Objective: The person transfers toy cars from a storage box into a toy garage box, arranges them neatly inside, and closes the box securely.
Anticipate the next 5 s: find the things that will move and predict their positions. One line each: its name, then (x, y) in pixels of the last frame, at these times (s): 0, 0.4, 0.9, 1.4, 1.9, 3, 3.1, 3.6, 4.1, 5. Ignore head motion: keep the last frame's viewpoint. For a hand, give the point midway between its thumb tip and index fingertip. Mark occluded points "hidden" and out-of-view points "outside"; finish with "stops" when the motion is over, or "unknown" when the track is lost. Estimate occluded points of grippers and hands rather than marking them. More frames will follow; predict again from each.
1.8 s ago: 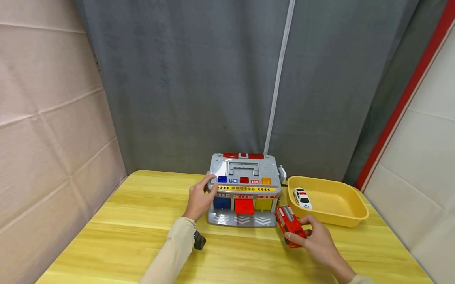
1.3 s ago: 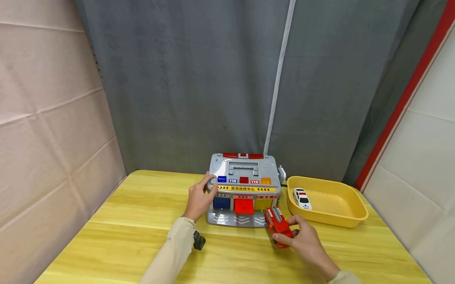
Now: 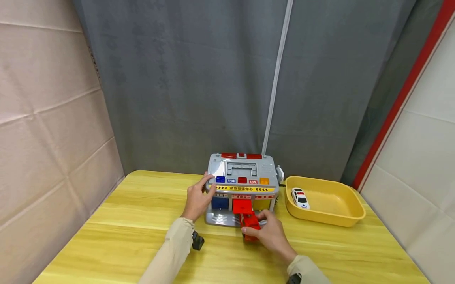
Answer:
red toy fire truck: (250, 225) (245, 222) (242, 221) (242, 219) (241, 217) (240, 216) (240, 216) hidden hidden hidden
right hand: (250, 227) (245, 223) (241, 219) (242, 225) (242, 223) (242, 224) (242, 224) (244, 224) (249, 223) (254, 210)

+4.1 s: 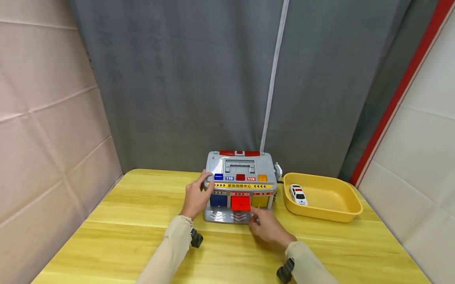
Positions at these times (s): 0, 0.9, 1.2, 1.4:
right hand: (247, 220) (252, 207) (249, 198) (248, 191)

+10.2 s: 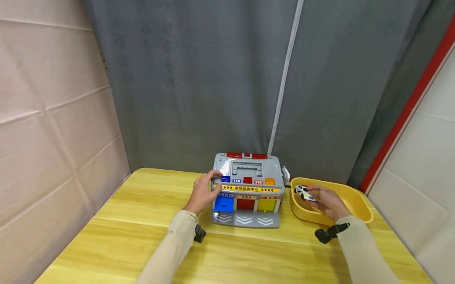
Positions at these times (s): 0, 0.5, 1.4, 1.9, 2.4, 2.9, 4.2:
white toy police car: (306, 193) (307, 195) (298, 211) (283, 219) (270, 220) (258, 222) (232, 221)
right hand: (308, 192) (310, 196) (300, 215) (287, 225) (274, 227) (261, 229) (231, 227)

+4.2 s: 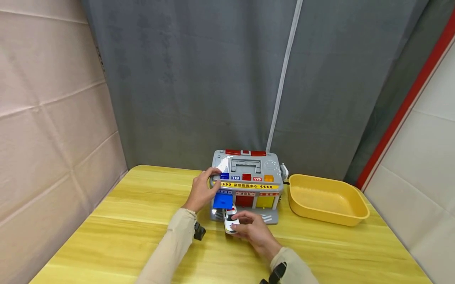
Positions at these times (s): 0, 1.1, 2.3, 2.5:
white toy police car: (231, 219) (221, 213) hidden hidden
right hand: (230, 224) (224, 215) (246, 209) (255, 199)

